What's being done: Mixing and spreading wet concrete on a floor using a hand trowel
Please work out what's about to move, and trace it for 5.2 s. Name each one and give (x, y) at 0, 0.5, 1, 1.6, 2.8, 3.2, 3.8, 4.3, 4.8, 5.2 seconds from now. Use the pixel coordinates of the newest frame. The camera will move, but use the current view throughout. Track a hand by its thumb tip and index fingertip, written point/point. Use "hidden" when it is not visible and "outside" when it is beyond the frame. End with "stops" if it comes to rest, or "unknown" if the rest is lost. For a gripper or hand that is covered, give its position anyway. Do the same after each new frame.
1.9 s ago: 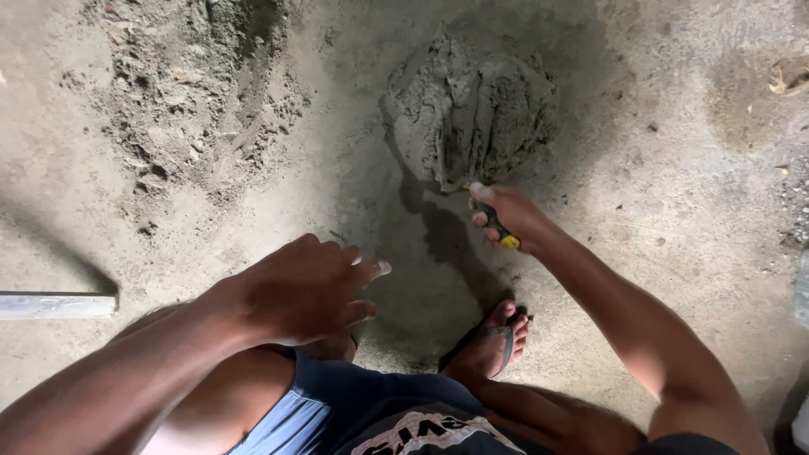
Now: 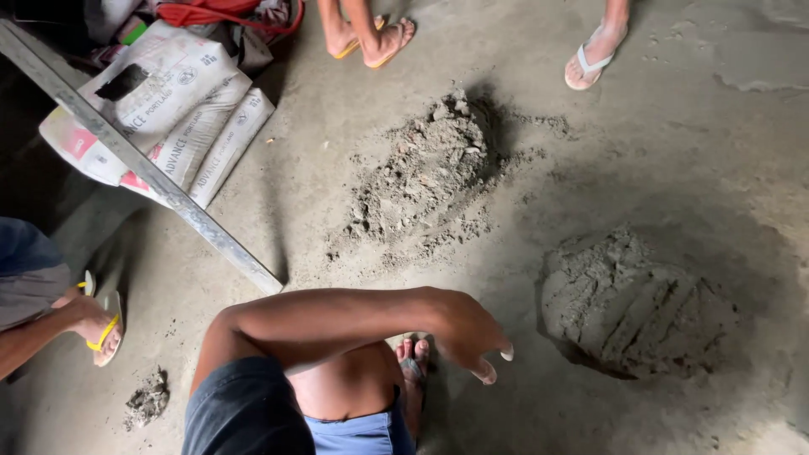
hand trowel with black and yellow handle: hidden (764, 362) (775, 342) (716, 309) (696, 332) (725, 416) (685, 338) (700, 323) (665, 316) (681, 309)
left hand: (493, 383)/(507, 353) (498, 400)/(514, 372) (484, 387)/(505, 358) (495, 393)/(507, 369) (499, 393)/(518, 366) (495, 387)/(508, 367) (502, 402)/(518, 377) (498, 401)/(514, 375) (492, 401)/(510, 374) (495, 393)/(502, 370)

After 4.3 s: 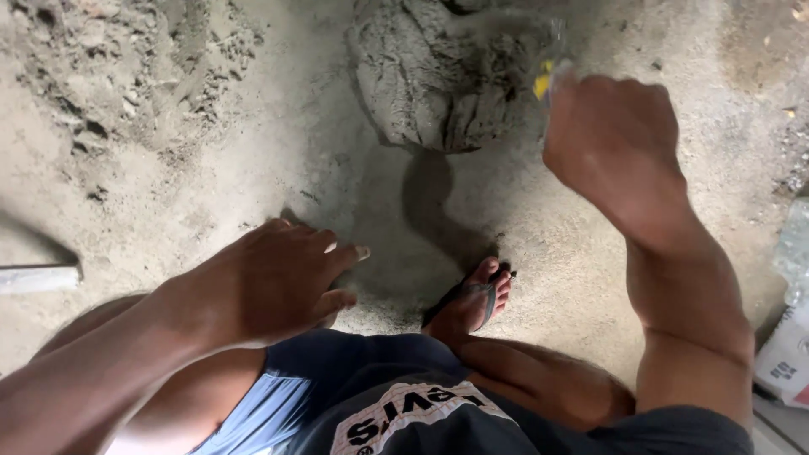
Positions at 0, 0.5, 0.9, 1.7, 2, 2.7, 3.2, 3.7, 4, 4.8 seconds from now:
hand trowel with black and yellow handle: (531, 57) (494, 66) (508, 47) (558, 25) (491, 52) outside (514, 26) (575, 11) (510, 33) (537, 76)
left hand: (356, 300)/(362, 250) (349, 306)/(357, 254) (342, 308)/(343, 263) (343, 309)/(353, 257) (353, 287)/(361, 235) (327, 321)/(323, 283) (351, 295)/(358, 250) (350, 307)/(359, 261) (344, 308)/(354, 255) (341, 311)/(352, 258)
right hand: (571, 112)/(562, 91) (542, 111)/(531, 104) (543, 107)/(551, 105) (564, 62)/(563, 69) (530, 93)/(532, 88) outside (566, 55)/(559, 49) (584, 60)/(586, 49) (536, 65)/(534, 46) (531, 134)/(535, 132)

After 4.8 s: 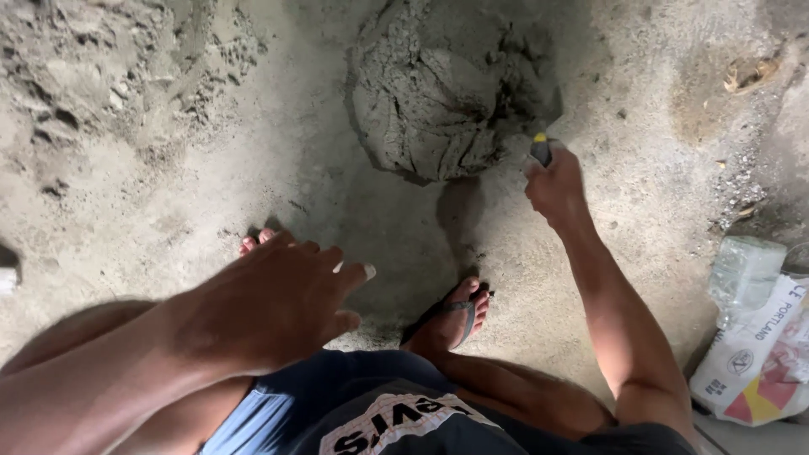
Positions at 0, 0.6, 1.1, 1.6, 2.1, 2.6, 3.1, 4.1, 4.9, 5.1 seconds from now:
hand trowel with black and yellow handle: (537, 116) (522, 88) (537, 69) (520, 96) (529, 208) (516, 154) (512, 159) (485, 148) (476, 177) (472, 177)
left hand: (361, 324)/(369, 271) (378, 315)/(384, 264) (365, 339)/(373, 288) (378, 311)/(386, 262) (366, 307)/(370, 263) (360, 332)/(363, 276) (377, 321)/(378, 271) (375, 329)/(377, 280) (363, 323)/(368, 274) (367, 326)/(371, 274)
right hand: (527, 167)/(531, 166) (541, 123)/(536, 127) (544, 110)/(539, 108) (538, 118)/(536, 120) (575, 211)/(588, 219) (553, 152)/(569, 162) (513, 167)/(528, 179) (507, 168)/(505, 160) (522, 180)/(524, 177) (524, 175)/(534, 181)

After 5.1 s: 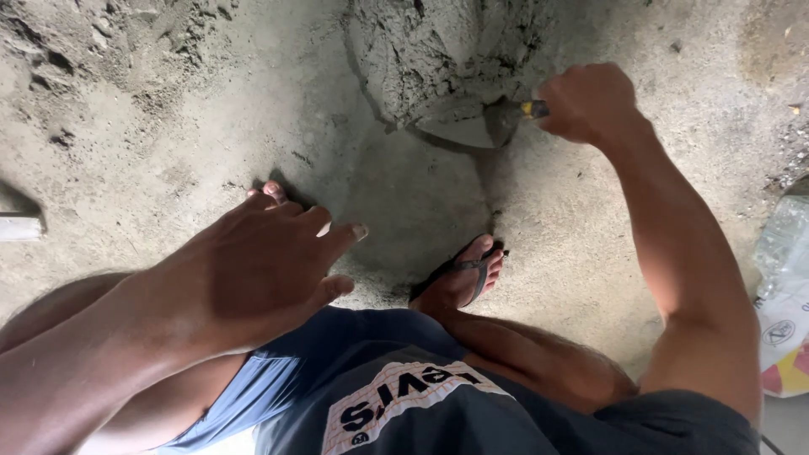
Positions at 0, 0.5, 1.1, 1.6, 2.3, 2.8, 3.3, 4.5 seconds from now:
hand trowel with black and yellow handle: (487, 120) (484, 107) (434, 132) (459, 84) (363, 170) (376, 82) (425, 83) (418, 23)
left hand: (348, 284)/(356, 228) (358, 280)/(367, 224) (348, 296)/(357, 241) (354, 293)/(355, 246) (339, 306)/(343, 255) (333, 312)/(336, 263) (344, 297)/(342, 246) (356, 302)/(357, 256)
right hand: (547, 117)/(559, 123) (520, 138)/(523, 139) (448, 156)/(461, 149) (475, 121)/(486, 132) (379, 195)/(385, 188) (394, 132)/(401, 140) (435, 110)/(433, 92) (438, 43)/(423, 65)

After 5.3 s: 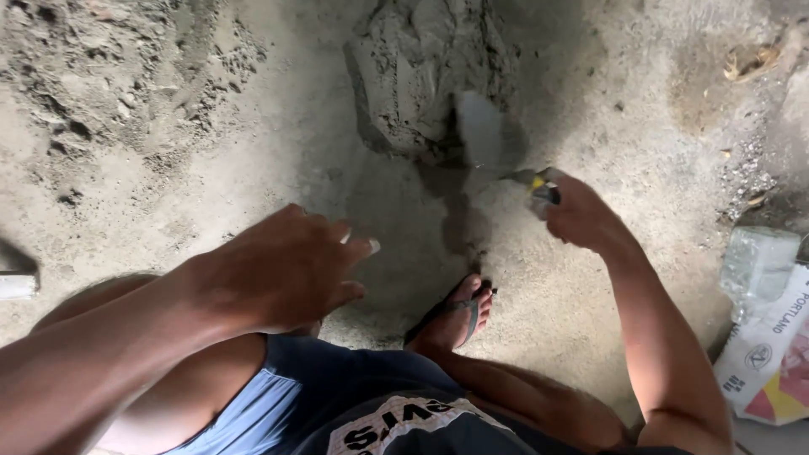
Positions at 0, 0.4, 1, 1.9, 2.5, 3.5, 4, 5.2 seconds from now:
hand trowel with black and yellow handle: (503, 154) (563, 137) (520, 73) (542, 42) (514, 16) (504, 147) (512, 81) (518, 124)
left hand: (367, 289)/(360, 258) (354, 297)/(366, 239) (364, 304)/(372, 254) (326, 312)/(330, 262) (314, 323)/(311, 276) (338, 326)/(349, 270) (356, 318)/(361, 270) (348, 327)/(351, 291)
right hand: (533, 208)/(529, 188) (559, 170)/(560, 178) (526, 123)/(536, 108) (565, 70)/(566, 79) (545, 34)/(549, 38) (504, 175)/(503, 178) (507, 139)/(516, 133) (548, 140)/(549, 120)

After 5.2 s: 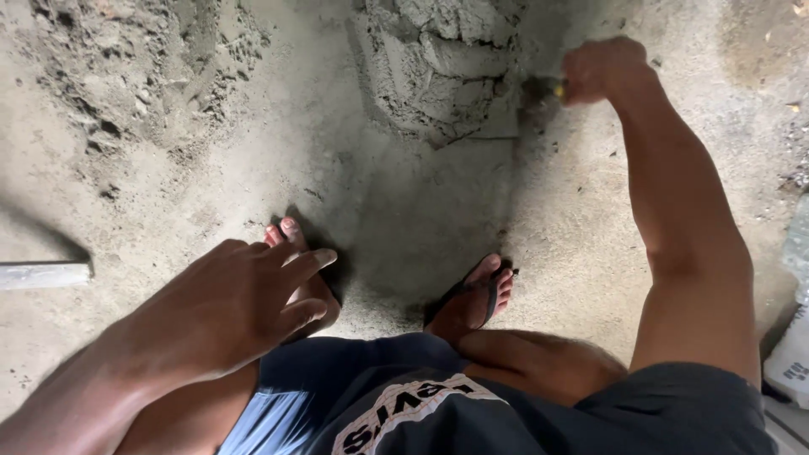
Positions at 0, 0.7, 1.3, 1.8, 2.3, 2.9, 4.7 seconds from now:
hand trowel with black and yellow handle: (531, 91) (509, 81) (482, 164) (467, 110) (431, 187) (442, 213) hidden
left hand: (331, 313)/(338, 276) (359, 297)/(370, 241) (351, 297)/(359, 246) (343, 295)/(356, 238) (344, 290)/(354, 235) (339, 293)/(352, 233) (358, 274)/(358, 238)
right hand: (563, 106)/(566, 83) (530, 97)/(545, 111) (523, 170)/(522, 162) (488, 130)/(517, 138) (456, 204)/(466, 208) (468, 223)/(479, 217) unknown

